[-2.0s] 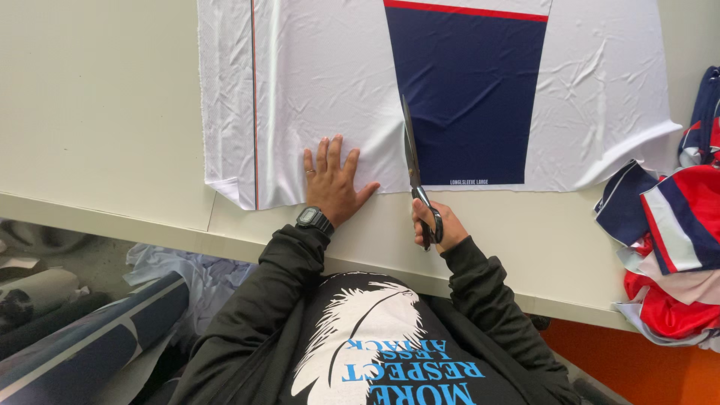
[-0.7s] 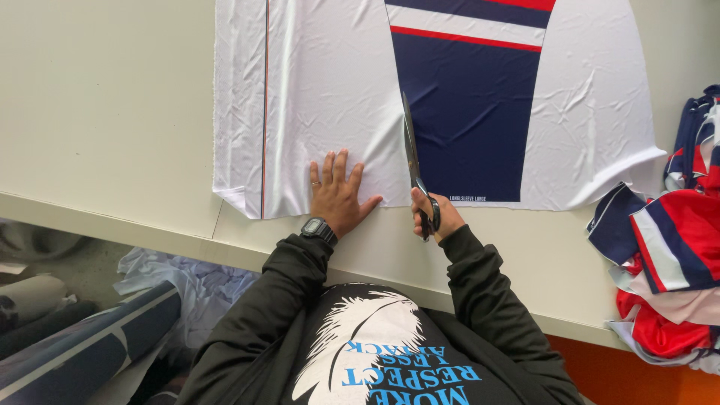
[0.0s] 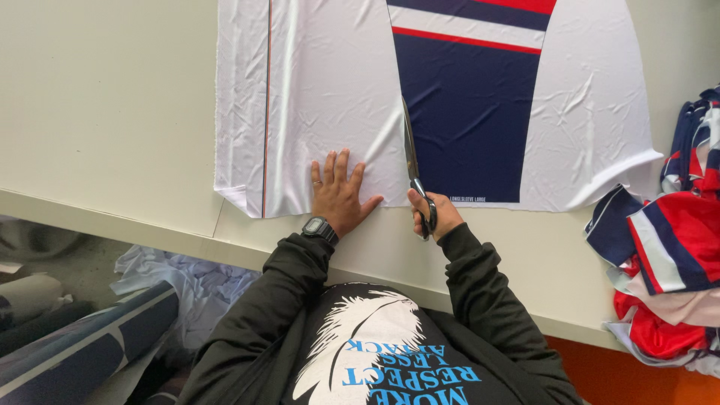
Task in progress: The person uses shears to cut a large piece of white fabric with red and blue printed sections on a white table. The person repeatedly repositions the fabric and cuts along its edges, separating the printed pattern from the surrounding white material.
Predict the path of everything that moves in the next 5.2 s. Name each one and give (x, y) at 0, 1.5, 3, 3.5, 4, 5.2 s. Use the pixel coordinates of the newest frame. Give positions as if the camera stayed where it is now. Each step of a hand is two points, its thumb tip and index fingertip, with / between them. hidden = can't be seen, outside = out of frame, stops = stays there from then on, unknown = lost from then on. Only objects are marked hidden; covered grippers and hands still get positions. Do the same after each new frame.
black-handled metal shears: (416, 185) (409, 154) (411, 124) (409, 123) (410, 113) (408, 88)
left hand: (380, 199)/(360, 164) (376, 129)/(349, 89) stops
right hand: (411, 190)/(415, 213) (408, 155)/(411, 182) (408, 124)/(410, 152) (401, 124)/(410, 150) (407, 112)/(411, 143) (404, 87)/(410, 118)

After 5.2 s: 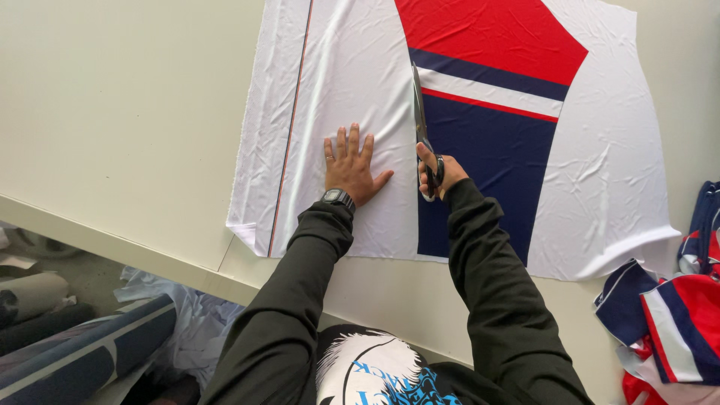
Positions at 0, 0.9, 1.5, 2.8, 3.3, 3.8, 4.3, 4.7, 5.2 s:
black-handled metal shears: (424, 144) (426, 130) (428, 121) (432, 98) (432, 98) (432, 90) (435, 82) (434, 80) (435, 63)
right hand: (420, 144)/(422, 171) (425, 131)/(426, 157) (423, 123)/(427, 148) (427, 100)/(434, 126) (424, 105)/(435, 125) (430, 89)/(435, 117) (431, 84)/(438, 112) (430, 86)/(441, 111) (434, 64)/(441, 93)

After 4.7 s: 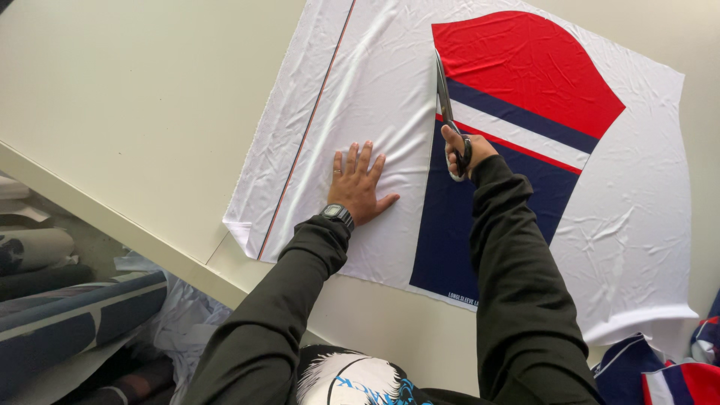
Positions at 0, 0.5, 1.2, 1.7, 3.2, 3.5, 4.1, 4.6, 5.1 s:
black-handled metal shears: (450, 121) (453, 106) (454, 101) (453, 94) (440, 35) (444, 24) (449, 7) outside (466, 74)
white fabric offcut with thin stripe: (343, 137) (343, 137) (343, 137) (343, 137) (343, 137) (343, 137) (343, 137) (343, 137) (342, 113)
right hand: (445, 127)/(452, 152) (453, 107)/(456, 135) (455, 99)/(454, 126) (448, 93)/(454, 120) (441, 27)/(443, 66) (445, 14)/(446, 52) outside/(448, 36) outside/(450, 9) (452, 113)/(458, 126)

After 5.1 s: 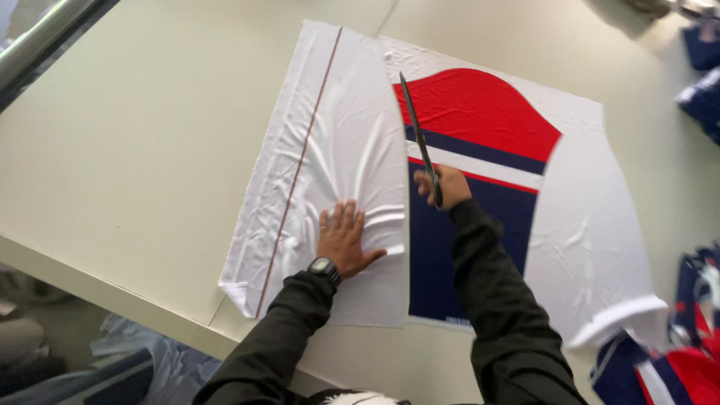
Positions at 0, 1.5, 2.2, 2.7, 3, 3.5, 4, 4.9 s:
black-handled metal shears: (423, 146) outside outside (359, 387) (552, 369) (488, 368) (522, 317) outside
white fabric with red and navy sleeve print: (484, 180) (496, 369) (415, 328) (337, 290) (415, 340) (462, 357) (502, 307) (476, 324)
left hand: (384, 255)/(360, 214) outside (312, 274)/(307, 233) (231, 288)/(210, 256) (301, 356)/(284, 333) (402, 318)/(386, 269) (398, 286)/(392, 252) (343, 387)/(334, 368)
right hand: (418, 176)/(424, 186) outside outside outside (534, 392)/(559, 389) (492, 397)/(514, 381) (511, 354)/(544, 349) outside

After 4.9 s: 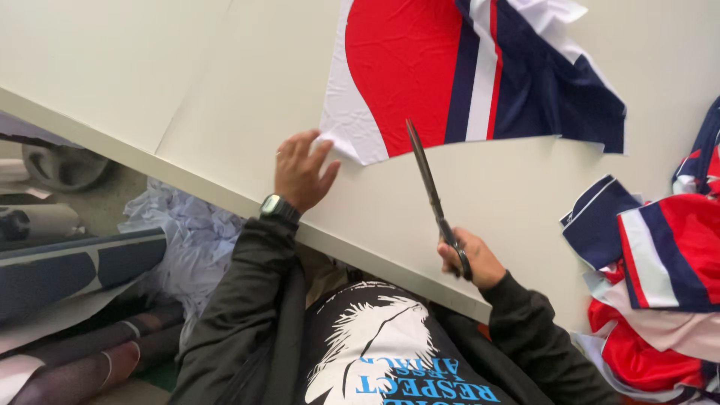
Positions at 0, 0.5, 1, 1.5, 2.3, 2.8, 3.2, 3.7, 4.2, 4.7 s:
black-handled metal shears: (438, 211) (431, 230) (423, 225) (424, 221) (428, 220) (427, 220) (425, 209) (423, 199) (426, 199) (419, 188)
white fabric with red and navy sleeve print: (472, 73) (446, 68) stops
left hand: (335, 163)/(326, 146) (355, 154)/(348, 142) (362, 155)/(350, 134) stops
right hand: (441, 247)/(445, 250) (438, 260)/(438, 271) (424, 241)/(425, 255) (425, 237)/(429, 252) (429, 238)/(436, 251) (429, 241)/(437, 252) (429, 225)/(435, 241) (427, 212)/(434, 229) (427, 217)/(438, 230) (422, 201)/(430, 217)

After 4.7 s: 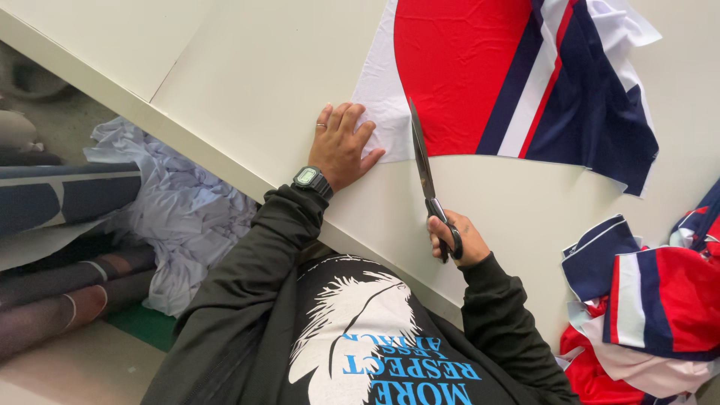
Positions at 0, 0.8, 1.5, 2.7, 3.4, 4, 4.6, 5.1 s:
black-handled metal shears: (432, 200) (435, 197) (436, 180) (436, 169) (428, 164) (424, 158) (427, 159) (450, 177)
right hand: (432, 216)/(433, 232) (436, 214)/(439, 230) (440, 198)/(443, 218) (435, 184)/(442, 205) (427, 184)/(433, 205) (422, 172)/(427, 195) (426, 177)/(423, 197) (446, 188)/(448, 212)

